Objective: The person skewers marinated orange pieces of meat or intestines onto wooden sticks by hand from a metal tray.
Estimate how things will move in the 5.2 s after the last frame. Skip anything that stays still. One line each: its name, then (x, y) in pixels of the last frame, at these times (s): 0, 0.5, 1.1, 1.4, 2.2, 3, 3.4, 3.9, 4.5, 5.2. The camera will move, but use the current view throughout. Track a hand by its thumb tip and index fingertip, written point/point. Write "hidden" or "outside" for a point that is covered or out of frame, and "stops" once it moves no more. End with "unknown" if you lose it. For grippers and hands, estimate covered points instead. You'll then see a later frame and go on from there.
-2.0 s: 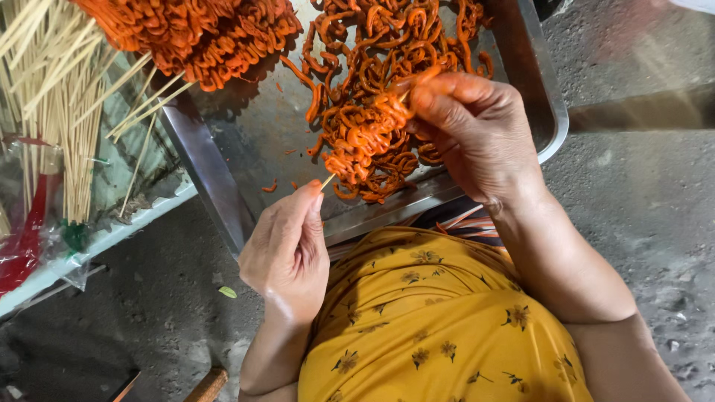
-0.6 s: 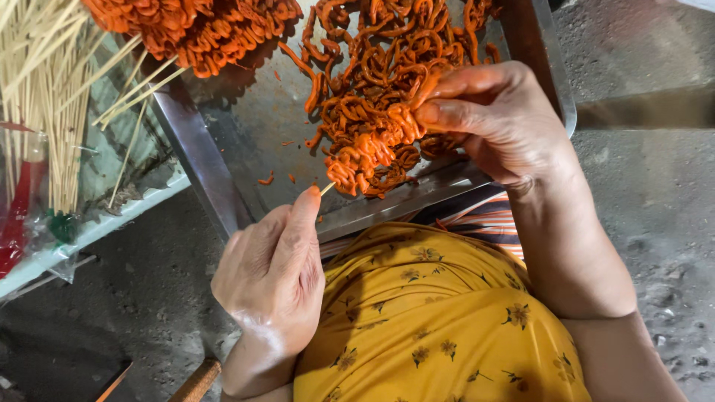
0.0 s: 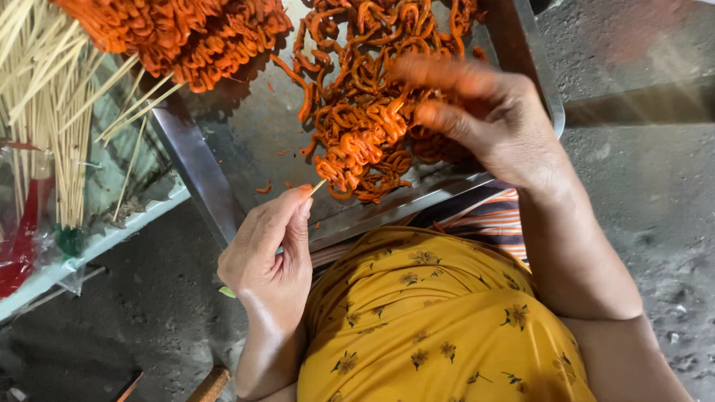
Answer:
wooden skewer full of orange intestines: (360, 145) (370, 140) (368, 141) (366, 151) (337, 133) (345, 134) (347, 135) (369, 142) (364, 137) (362, 140)
left hand: (304, 195)/(300, 183) (313, 194)/(308, 183) (310, 195)/(303, 183) (315, 204)/(311, 195) (289, 192)/(282, 184) (299, 195)/(294, 187) (301, 196)/(297, 186) (317, 199)/(313, 188) (315, 195)/(307, 188) (311, 193)/(303, 184)
right hand: (426, 116)/(419, 82) (441, 94)/(429, 85) (432, 104)/(424, 89) (420, 112)/(419, 95) (429, 128)/(416, 114) (441, 117)/(411, 113) (413, 129)/(397, 140) (442, 82)/(437, 76) (428, 99)/(429, 80) (427, 102)/(425, 92)

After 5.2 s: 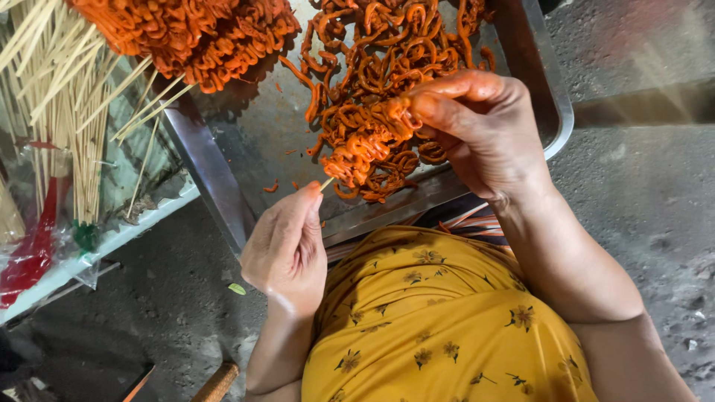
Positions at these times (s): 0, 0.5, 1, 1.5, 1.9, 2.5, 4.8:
wooden skewer full of orange intestines: (366, 143) (369, 132) (374, 126) (382, 112) (380, 113) (390, 113) hidden
left hand: (317, 195)/(309, 186) (323, 186)/(316, 178) (331, 187)/(327, 174) (328, 188)/(327, 174) (330, 187)/(326, 174) (333, 185)/(329, 174) (1, 120)/(3, 125)
right hand: (432, 104)/(429, 94) (412, 122)/(406, 83) (403, 109)/(400, 80) (385, 130)/(382, 91) (388, 141)/(385, 102) (380, 154)/(377, 109) (481, 130)/(485, 118)

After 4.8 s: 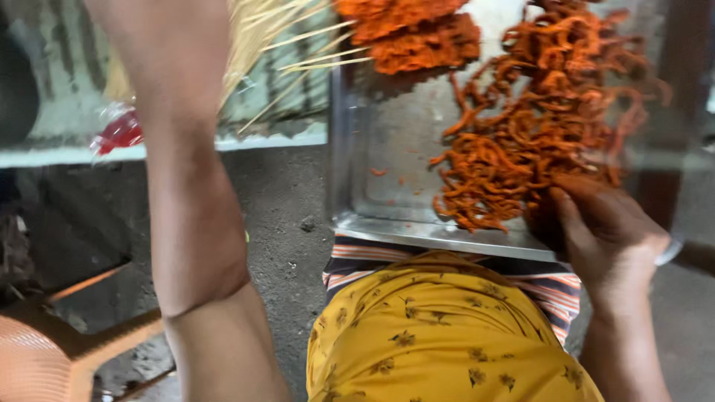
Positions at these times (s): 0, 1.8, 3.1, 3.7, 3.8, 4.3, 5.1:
thin wooden skewer: hidden hidden (361, 155) (330, 145) (329, 136) (339, 144) (332, 144)
heap of loose orange intestines: (536, 121) (536, 121) (536, 121) (510, 144) (504, 152) (469, 147) (487, 142)
left hand: outside (192, 81)/(190, 75) (338, 186)/(340, 174) (315, 180)/(316, 176) (314, 177)/(316, 175) (315, 183)/(314, 175) (313, 183)/(310, 173)
right hand: (561, 195)/(570, 187) (601, 167)/(610, 154) (511, 180)/(524, 147) (447, 198)/(457, 137) (443, 201)/(440, 146) (472, 201)/(462, 183) (376, 173)/(337, 140)

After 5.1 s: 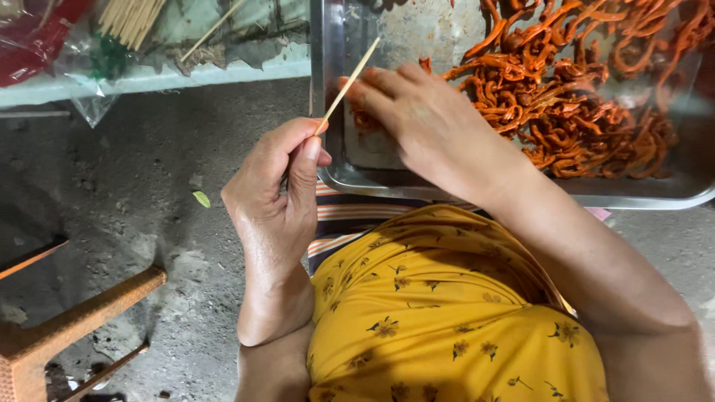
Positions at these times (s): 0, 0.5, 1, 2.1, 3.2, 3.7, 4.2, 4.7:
thin wooden skewer: (346, 86) (361, 85) (413, 115) (387, 115) hidden hidden (537, 146) (533, 142)
orange intestine strand: hidden hidden hidden hidden (603, 133) (600, 136) (556, 133) (553, 139)
heap of loose orange intestines: (542, 95) (530, 96) (540, 100) (520, 104) stops
left hand: (319, 138)/(315, 124) (326, 135)/(327, 128) (367, 149)/(370, 136) (355, 147)/(358, 135) outside outside (460, 174)/(507, 148) (466, 163)/(504, 142)
right hand: (394, 127)/(349, 81) (551, 125)/(551, 107) (501, 154)/(508, 120) (600, 129)/(611, 111) (628, 157)/(667, 151) (628, 149)/(648, 110) (592, 123)/(577, 106) (578, 133)/(571, 119)

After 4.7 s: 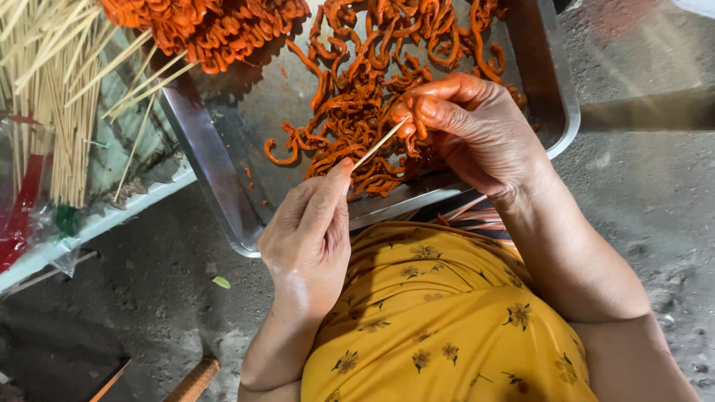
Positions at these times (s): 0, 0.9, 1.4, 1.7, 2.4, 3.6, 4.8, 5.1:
thin wooden skewer: (380, 143) (367, 150) (364, 134) (360, 137) (355, 144) (364, 166) (355, 159) (354, 160)
orange intestine strand: (418, 121) (394, 129) (382, 118) (381, 96) (373, 109) (377, 153) (372, 138) (370, 138)
left hand: (340, 186)/(342, 163) (336, 188)/(338, 165) (334, 179)/(329, 161) (330, 182)/(328, 163) (326, 192)/(325, 170) (320, 203)/(325, 183) (322, 199)/(320, 178) (321, 199)/(319, 177)
right hand: (434, 106)/(425, 94) (408, 126)/(403, 117) (422, 107)/(401, 90) (413, 96)/(399, 82) (400, 123)/(398, 97) (391, 122)/(351, 121) (408, 122)/(404, 104) (407, 126)/(404, 105)

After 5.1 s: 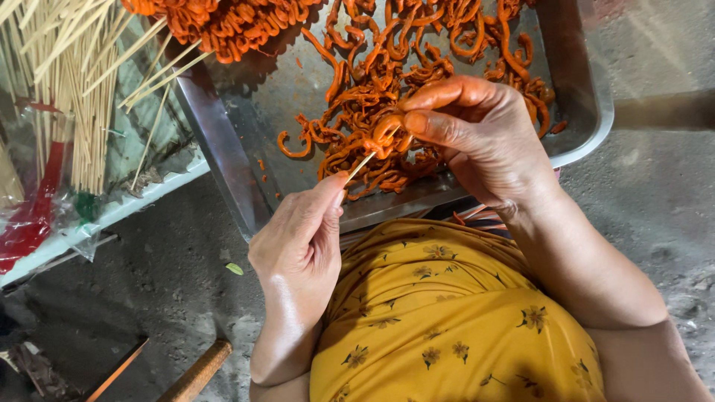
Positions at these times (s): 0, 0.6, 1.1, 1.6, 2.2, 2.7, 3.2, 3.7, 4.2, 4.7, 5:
thin wooden skewer: (370, 156) (366, 160) (368, 145) (364, 139) (364, 143) (348, 136) (333, 130) (349, 146) (362, 154) (360, 144) (362, 137)
orange intestine strand: (387, 134) (376, 140) (374, 137) (367, 128) (383, 121) (348, 114) (342, 120) (369, 130) (381, 138) (379, 129) (369, 128)
left hand: (335, 195)/(334, 174) (338, 204)/(338, 181) (343, 187)/(341, 167) (338, 184)/(337, 165) (345, 177)/(347, 164) unknown
right hand: (425, 122)/(423, 100) (415, 145)/(414, 126) (446, 101)/(438, 63) (416, 121)/(402, 112) (423, 105)/(408, 95) (392, 101)/(377, 92) (382, 111)/(364, 105) (422, 102)/(395, 85) (415, 128)/(401, 110) (413, 157)/(394, 154) (403, 189)/(387, 145)

